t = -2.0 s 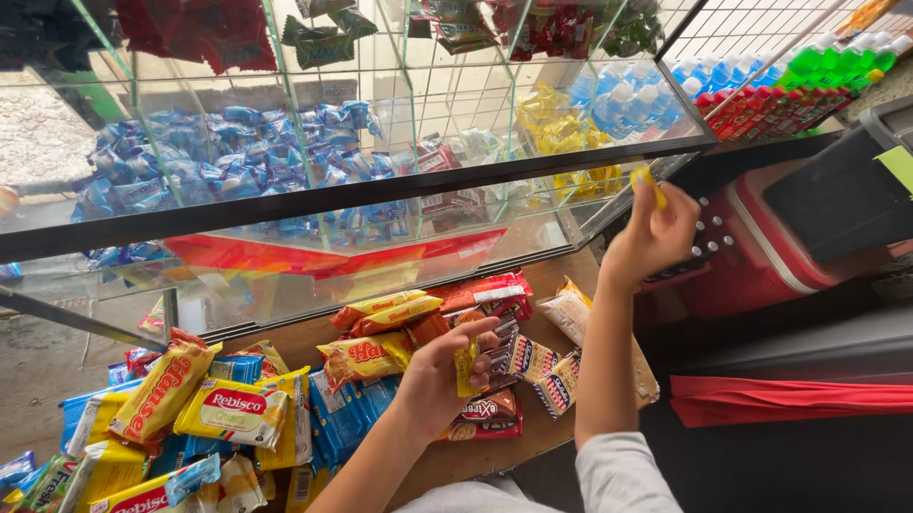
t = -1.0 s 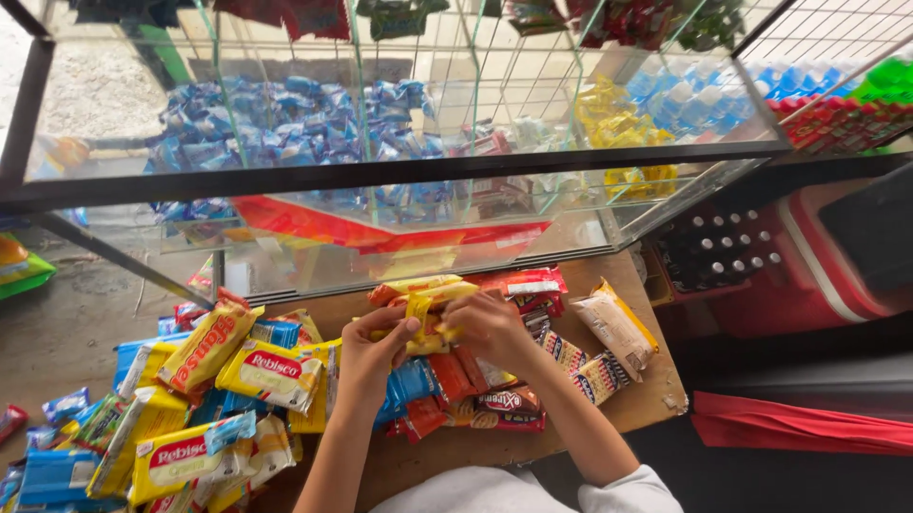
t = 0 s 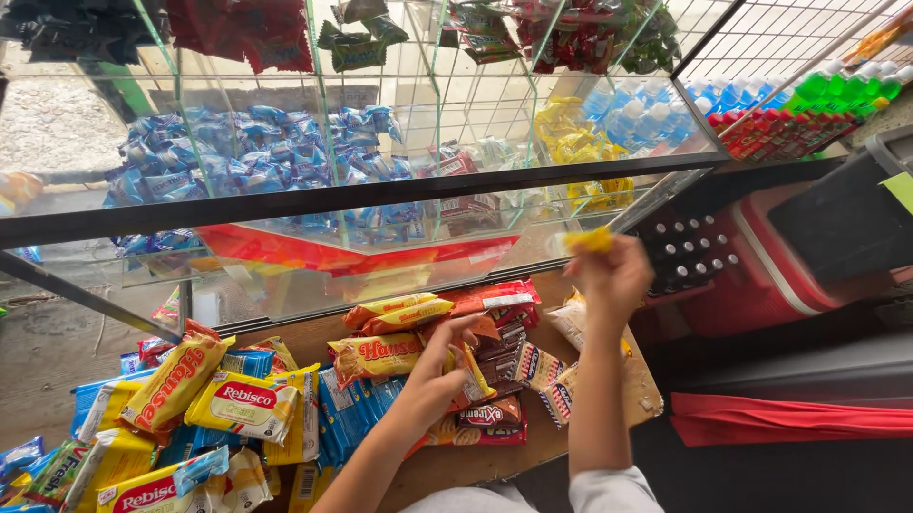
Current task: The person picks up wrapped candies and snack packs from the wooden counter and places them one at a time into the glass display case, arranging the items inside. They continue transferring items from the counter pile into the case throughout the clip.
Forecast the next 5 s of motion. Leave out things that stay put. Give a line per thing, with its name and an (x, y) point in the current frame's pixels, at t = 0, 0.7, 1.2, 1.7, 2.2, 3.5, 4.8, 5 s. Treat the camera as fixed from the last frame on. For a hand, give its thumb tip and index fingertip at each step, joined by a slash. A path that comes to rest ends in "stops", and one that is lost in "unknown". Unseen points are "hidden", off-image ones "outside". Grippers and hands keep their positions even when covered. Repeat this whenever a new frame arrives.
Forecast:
yellow Rebisco cracker pack: hidden hidden hidden hidden hidden hidden outside (52, 510)
small yellow candy: (588, 241) (490, 350) hidden hidden hidden hidden hidden hidden
left hand: (464, 378)/(480, 322) (488, 369)/(475, 345) (468, 368)/(462, 355) (456, 365)/(453, 353) (482, 385)/(479, 373) outside outside outside
right hand: (577, 243)/(594, 240) (498, 359)/(483, 336) (599, 170)/(616, 172) (578, 127)/(583, 122) (579, 138)/(589, 141) outside outside outside

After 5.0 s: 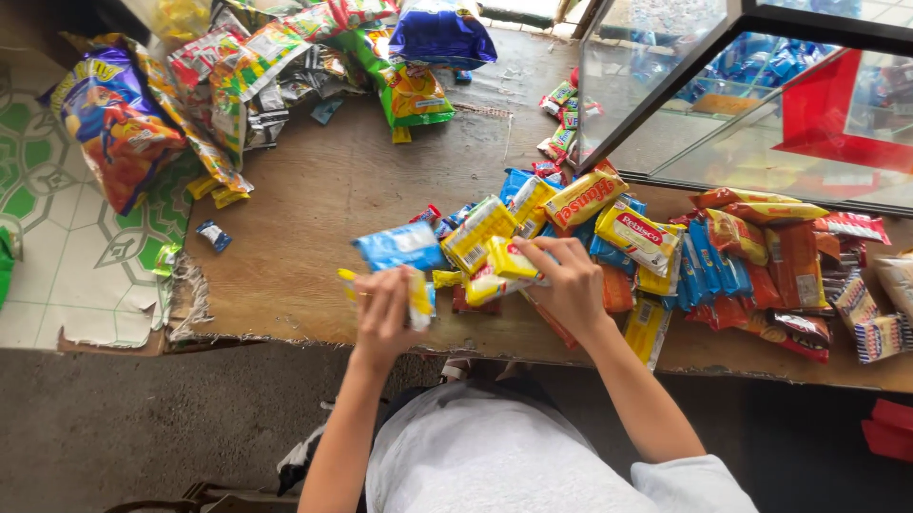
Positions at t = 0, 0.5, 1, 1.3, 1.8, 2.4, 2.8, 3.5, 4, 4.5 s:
blue snack pack: (399, 248) (276, 209) (275, 196) stops
yellow cracker pack with barcode: (382, 292) (252, 295) (246, 290) (266, 275) stops
yellow Rebisco cracker pack: (419, 299) (320, 240) (309, 241) (306, 230) stops
yellow Rebisco cracker pack: (512, 259) (505, 241) (367, 207) (369, 179) stops
yellow Rebisco cracker pack: (491, 286) (470, 256) (363, 242) (369, 229) stops
yellow cracker pack with barcode: (478, 234) (478, 234) (478, 234) (478, 234) (478, 234) (478, 234) (478, 234) (478, 234) (478, 234) (445, 199)
small blue and white candy: (213, 235) (213, 235) (213, 235) (213, 235) (213, 235) (221, 231) (246, 238) hidden hidden hidden
small teal candy: (325, 110) (325, 110) (325, 110) (325, 110) (325, 110) (325, 110) (335, 99) (422, 92) (406, 128) hidden
pair of yellow candies: (214, 190) (214, 190) (214, 190) (214, 190) (214, 190) (214, 190) (214, 190) (224, 174) (257, 221) hidden
left hand: (420, 299)/(402, 267) (324, 252)/(291, 223) (265, 253)/(261, 235) (149, 252)/(134, 223) (164, 233)/(152, 210) (215, 229)/(202, 229) (227, 209)/(233, 195) (226, 176)/(202, 173) (260, 217)/(255, 202) (421, 292)/(401, 258)
right hand: (526, 284)/(515, 242) (512, 260)/(498, 224) (395, 218)/(350, 186) (354, 132)/(315, 118) (323, 52)/(299, 21) (319, 64)/(315, 54) (318, 104)/(330, 87) (399, 106)/(406, 98) (394, 129)/(408, 117) (467, 246)/(452, 225)

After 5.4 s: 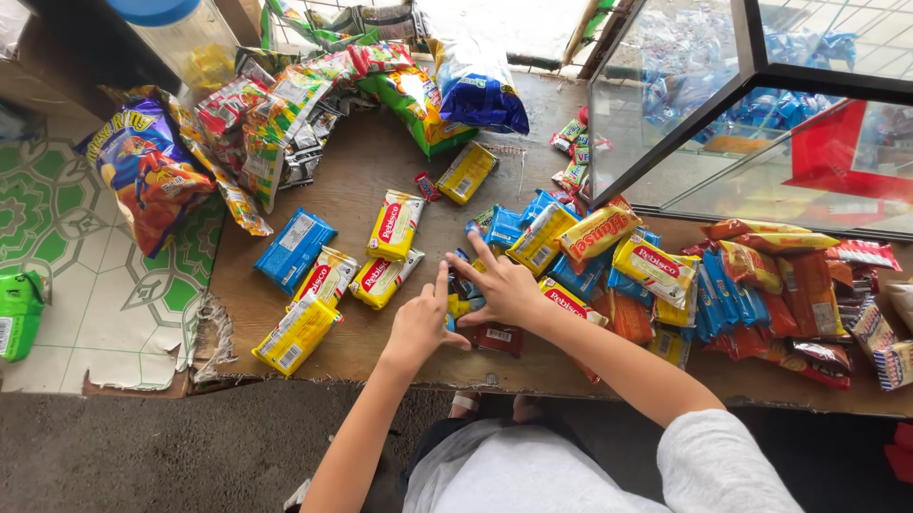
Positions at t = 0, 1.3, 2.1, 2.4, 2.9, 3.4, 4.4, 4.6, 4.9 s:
handful of blue and yellow candies: (462, 292) (551, 293) (736, 297) (798, 312) (868, 304) (882, 316) (786, 338) (732, 332) (669, 315)
left hand: (468, 352)/(439, 263) (539, 277)/(560, 265) (728, 290)/(725, 265) (791, 295)/(776, 278) (860, 283)/(852, 267) (888, 297)/(872, 285) (787, 321)/(769, 310) (734, 315)/(720, 305) (668, 298)/(657, 287)
right hand: (459, 325)/(447, 255) (566, 284)/(581, 264) (730, 316)/(794, 260) (818, 331)/(874, 242) outside outside outside outside outside

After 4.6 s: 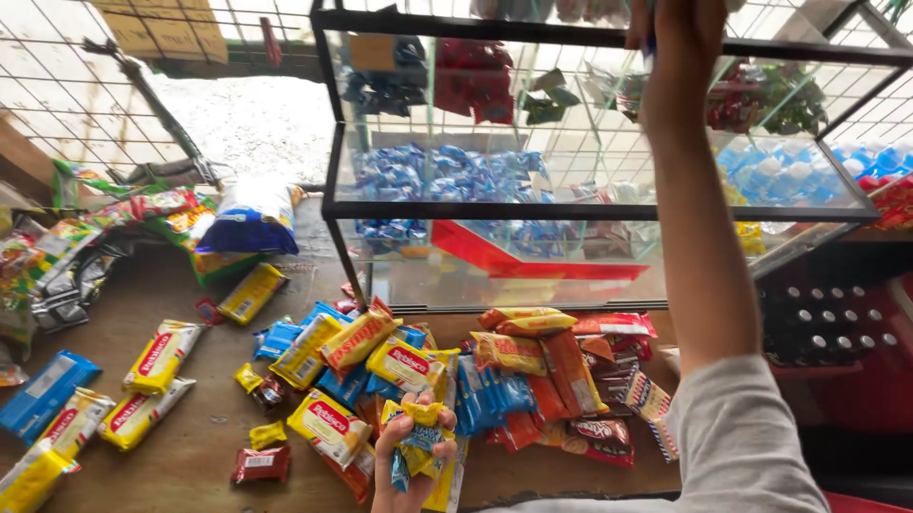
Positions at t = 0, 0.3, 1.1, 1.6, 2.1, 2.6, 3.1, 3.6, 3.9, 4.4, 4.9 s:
handful of blue and yellow candies: (414, 439) (364, 429) (311, 440) (278, 389) (343, 420) (455, 414) (570, 400) (602, 408) (566, 405) (481, 402) (539, 351)
small yellow candy: hidden hidden hidden hidden (353, 392) (784, 272) hidden hidden hidden hidden hidden
left hand: (408, 422)/(409, 412) (357, 412)/(359, 400) (308, 418)/(317, 400) (272, 368)/(285, 344) (348, 393)/(369, 384) (467, 391)/(463, 378) (580, 373)/(580, 364) (605, 366)/(615, 370) (562, 371)/(574, 364) (470, 374)/(478, 361) (547, 334)/(538, 331)
right hand: (656, 15)/(645, 43) outside (381, 285)/(376, 286) (293, 162)/(301, 160) (356, 407)/(336, 391) (769, 269)/(771, 283) (614, 367)/(608, 344) (625, 408)/(628, 377) (600, 368)/(613, 348) (449, 58)/(460, 46) (568, 329)/(539, 297)

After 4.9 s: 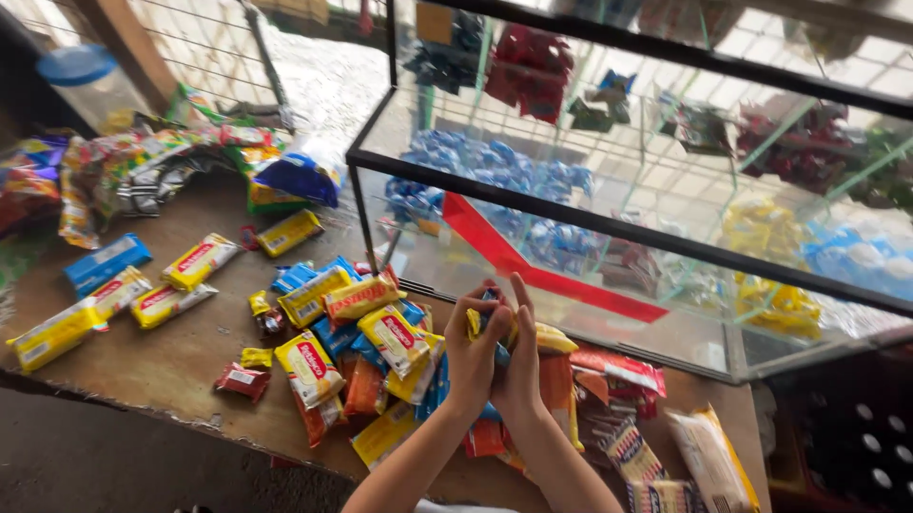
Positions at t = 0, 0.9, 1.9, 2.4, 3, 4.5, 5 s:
handful of blue and yellow candies: (492, 328) (502, 341) (722, 448) (725, 445) (733, 458) (732, 463) (714, 446)
bunch of yellow candies: hidden (436, 330) (680, 326) (783, 325) (820, 305) hidden hidden
left hand: (502, 312)/(497, 309) (431, 301)/(449, 295) (855, 299)/(890, 279) (804, 300)/(821, 323) (832, 264)/(839, 284) outside (875, 88)/outside
right hand: (524, 313)/(511, 280) (529, 315)/(495, 307) (768, 453)/(748, 421) (770, 448)/(744, 417) (776, 462)/(756, 433) (779, 466)/(752, 434) (754, 443)/(729, 412)

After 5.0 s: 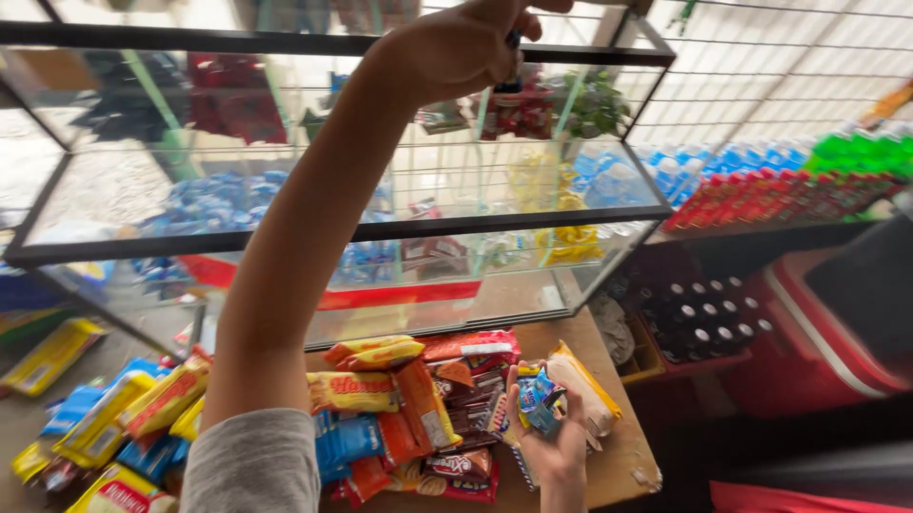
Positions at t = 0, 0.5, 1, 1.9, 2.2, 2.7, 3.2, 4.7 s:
handful of blue and yellow candies: (541, 400) (470, 402) (422, 408) (421, 402) (422, 396) (399, 435) (395, 437) (361, 455)
left hand: (507, 65)/(541, 15) (301, 86)/(274, 61) (252, 217)/(262, 214) (309, 27)/(321, 44) (347, 135)/(354, 141) (390, 438)/(402, 401) (354, 443)/(367, 422) (183, 285)/(203, 269)
right hand: (566, 383)/(544, 364) (492, 376)/(468, 367) (441, 377)/(418, 371) (439, 372)/(412, 368) (440, 366)/(417, 362) (412, 383)/(392, 370) (383, 379)/(354, 377) (341, 400)/(317, 407)

